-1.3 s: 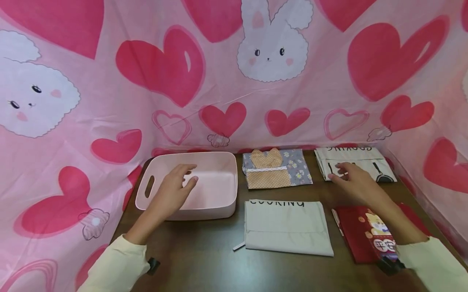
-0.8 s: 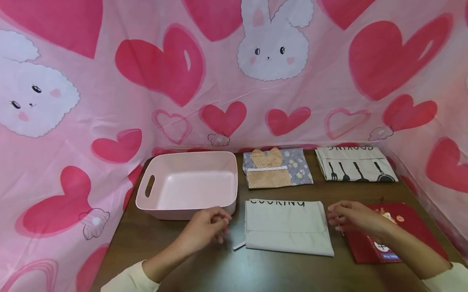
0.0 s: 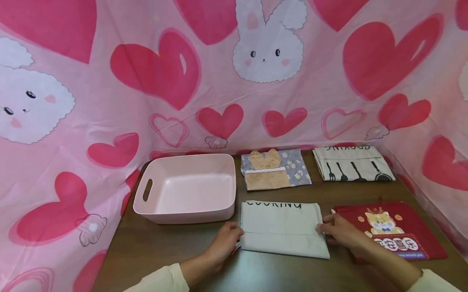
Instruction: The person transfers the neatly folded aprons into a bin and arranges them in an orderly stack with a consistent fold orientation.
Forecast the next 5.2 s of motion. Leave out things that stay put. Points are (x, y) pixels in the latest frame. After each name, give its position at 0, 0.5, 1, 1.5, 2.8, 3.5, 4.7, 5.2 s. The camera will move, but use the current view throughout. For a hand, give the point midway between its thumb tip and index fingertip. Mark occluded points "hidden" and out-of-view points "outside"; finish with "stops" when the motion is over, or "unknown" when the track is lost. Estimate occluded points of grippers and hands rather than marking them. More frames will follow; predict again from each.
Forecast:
folded white apron with COOKING lettering: (283, 229) (285, 232) (286, 234) (285, 228) (286, 214) (278, 201) (263, 191) (248, 186)
left hand: (239, 230) (247, 239) (248, 240) (248, 233) (250, 218) (237, 201) (216, 191) (202, 184)
right hand: (323, 225) (323, 228) (324, 229) (323, 223) (324, 205) (321, 190) (304, 178) (292, 173)

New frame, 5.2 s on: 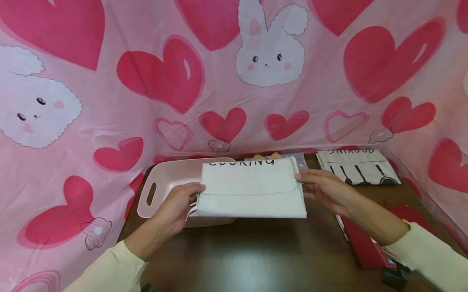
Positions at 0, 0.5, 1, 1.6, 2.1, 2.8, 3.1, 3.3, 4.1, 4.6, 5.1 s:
folded white apron with COOKING lettering: (251, 189) (236, 187) (223, 185) (205, 184) (190, 182) (184, 182) (187, 185) (188, 187) (193, 192) (196, 196) (199, 197)
left hand: (205, 187) (192, 185) (177, 182) (158, 181) (145, 180) (146, 183) (146, 186) (148, 187) (155, 190) (157, 186) (175, 181)
right hand: (295, 176) (282, 176) (267, 175) (248, 174) (232, 173) (222, 173) (223, 176) (223, 179) (226, 181) (225, 181) (232, 169)

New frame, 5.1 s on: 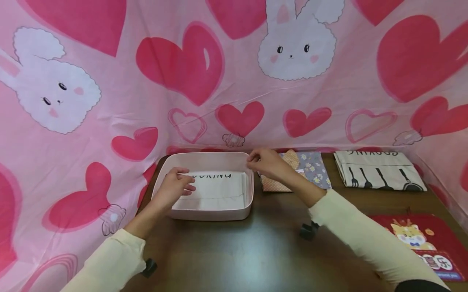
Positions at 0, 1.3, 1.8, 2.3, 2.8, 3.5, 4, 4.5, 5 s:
folded blue floral apron with orange pocket: (298, 170) (298, 170) (295, 170) (293, 170) (301, 178) (308, 181) (318, 180) (321, 178) (321, 176)
left hand: (188, 175) (276, 180) (270, 179) (268, 175) (275, 180) (280, 177) (286, 176) (288, 171) (285, 167)
right hand: (247, 165) (332, 169) (326, 165) (324, 169) (325, 173) (332, 173) (341, 171) (345, 170) (347, 167)

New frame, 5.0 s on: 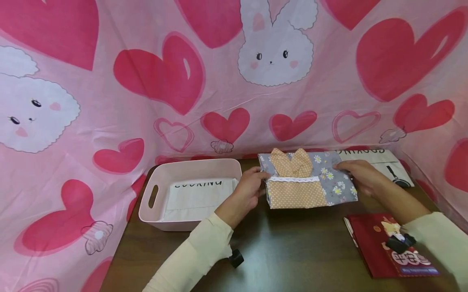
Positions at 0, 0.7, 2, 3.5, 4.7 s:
folded blue floral apron with orange pocket: (306, 179) (295, 178) (276, 176) (239, 176) (204, 182)
left hand: (272, 172) (257, 169) (232, 168) (193, 167) (161, 172)
right hand: (333, 168) (326, 167) (313, 164) (274, 160) (240, 167)

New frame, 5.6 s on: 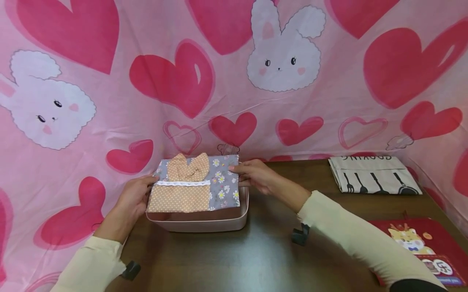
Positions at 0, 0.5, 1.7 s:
folded blue floral apron with orange pocket: (195, 183) (198, 187) (205, 199)
left hand: (158, 175) (161, 180) (167, 183)
right hand: (230, 169) (231, 176) (243, 175)

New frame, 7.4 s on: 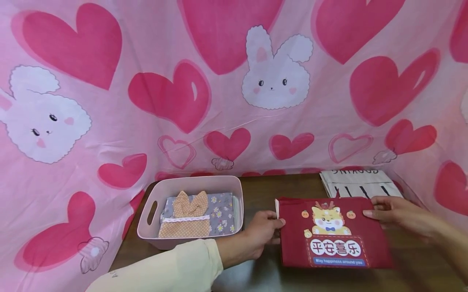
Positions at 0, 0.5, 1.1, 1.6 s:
folded red apron with cartoon dog: (331, 232) (314, 225) (299, 222) (288, 218)
left hand: (288, 225) (271, 216) (256, 211) (244, 207)

